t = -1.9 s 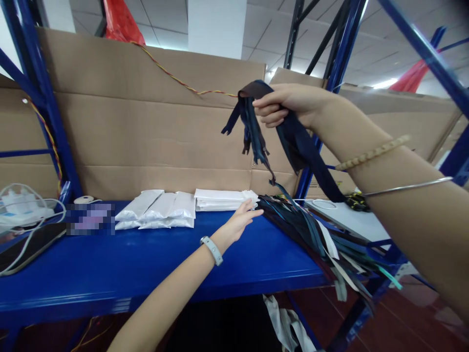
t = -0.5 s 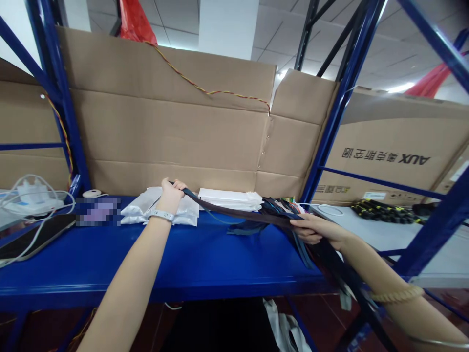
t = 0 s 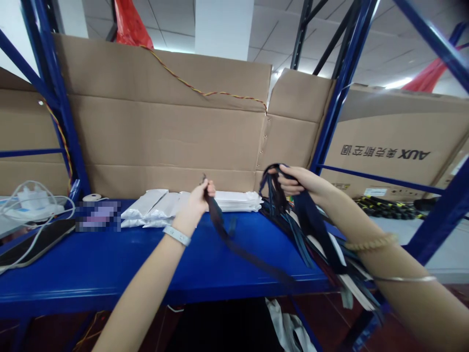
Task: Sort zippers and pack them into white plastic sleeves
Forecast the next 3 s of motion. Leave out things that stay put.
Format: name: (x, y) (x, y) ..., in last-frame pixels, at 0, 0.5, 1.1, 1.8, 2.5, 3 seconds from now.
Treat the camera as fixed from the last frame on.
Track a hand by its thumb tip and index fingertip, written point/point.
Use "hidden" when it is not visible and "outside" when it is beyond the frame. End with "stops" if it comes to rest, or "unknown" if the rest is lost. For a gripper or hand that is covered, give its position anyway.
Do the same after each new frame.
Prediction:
bunch of dark zippers: (304, 210) (239, 235) (238, 261) (229, 253) (224, 252) (223, 252)
right hand: (279, 168)/(271, 174) (235, 229)/(236, 232) (235, 222)/(234, 223) unknown

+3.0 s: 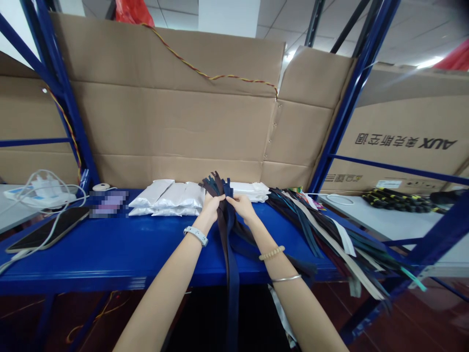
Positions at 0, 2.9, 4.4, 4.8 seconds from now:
bunch of dark zippers: (230, 240) (221, 235) (248, 255) (242, 259)
left hand: (228, 195)/(223, 187) (225, 193)/(225, 189) (230, 195)/(227, 192) (241, 202)/(239, 199)
right hand: (227, 198)/(228, 202) (304, 213)/(312, 205) (242, 213)/(246, 219) (235, 193)/(238, 200)

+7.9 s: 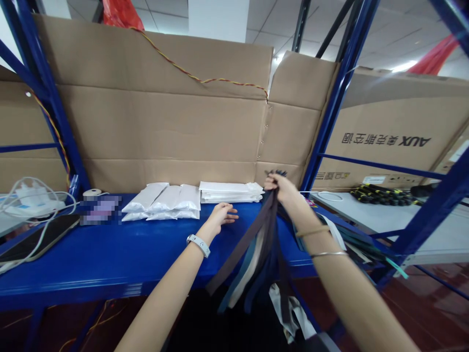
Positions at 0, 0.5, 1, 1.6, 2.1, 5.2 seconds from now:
bunch of dark zippers: (260, 244) (336, 161) (261, 207) (255, 212) (261, 211) (266, 207)
left hand: (234, 205)/(233, 207) (238, 211)/(238, 214) (240, 231)/(242, 232) (206, 217)/(213, 219) (213, 209)/(216, 208) (215, 213)/(214, 213)
right hand: (263, 175)/(271, 177) (303, 107)/(301, 112) (214, 213)/(209, 201) (260, 249)/(251, 229) (285, 231)/(279, 216) (357, 279)/(368, 297)

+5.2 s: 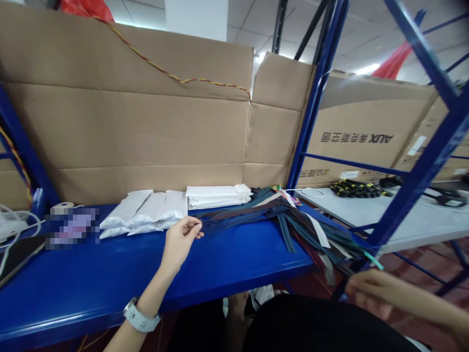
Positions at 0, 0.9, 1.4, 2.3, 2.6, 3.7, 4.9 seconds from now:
navy zipper: (238, 223) (243, 228) (240, 226) (193, 233) (209, 235) (183, 247) (178, 250)
left hand: (202, 224)/(201, 223) (203, 228)/(203, 227) (199, 228)/(202, 229) (118, 235)/(115, 232) (208, 233)/(209, 240) (224, 232)/(223, 242) (220, 230)/(218, 245)
right hand: (341, 278)/(351, 294) (201, 238)/(201, 243) (205, 232)/(208, 239) (250, 214)/(258, 219) (226, 214)/(239, 225) (221, 217)/(237, 223) (213, 219)/(227, 228)

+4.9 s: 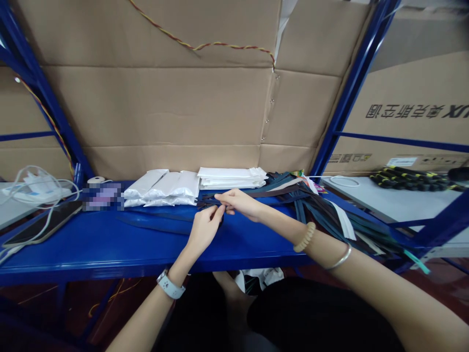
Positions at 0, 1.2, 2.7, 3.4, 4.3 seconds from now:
navy zipper: (180, 223) (201, 205) (196, 223) (189, 224) (232, 231)
navy zipper: hidden hidden hidden (258, 208) (248, 210)
left hand: (223, 208)/(220, 223) (180, 213)/(178, 220) (153, 222)/(154, 224) (153, 219)/(153, 223) (188, 218)/(192, 221)
right hand: (215, 197)/(230, 207) (231, 199)/(237, 195) (220, 206)/(218, 204) (227, 209)/(225, 208) (215, 218)/(216, 218)

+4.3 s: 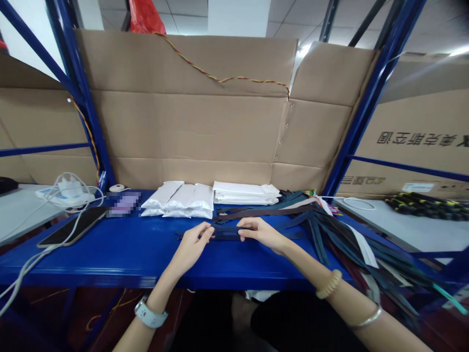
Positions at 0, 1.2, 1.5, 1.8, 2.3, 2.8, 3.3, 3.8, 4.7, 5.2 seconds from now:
navy zipper: (271, 227) (282, 239) (283, 239) (281, 239) (284, 240) (226, 223) (230, 230) (233, 241) (184, 247) (238, 227)
left hand: (213, 230)/(215, 233) (221, 243)/(219, 243) (222, 244)/(218, 248) (222, 245)/(219, 248) (206, 232)/(201, 235) (154, 221)/(148, 221) (160, 228)/(156, 228) (204, 230)/(204, 234) (225, 249)/(220, 255) (177, 232)/(174, 238)
right hand: (238, 232)/(237, 232) (223, 243)/(226, 248) (223, 247)/(224, 252) (224, 248)/(225, 252) (235, 241)/(237, 244) (276, 223)/(279, 227) (305, 224)/(309, 229) (270, 217)/(278, 233) (237, 250)/(232, 239) (303, 222)/(298, 215)

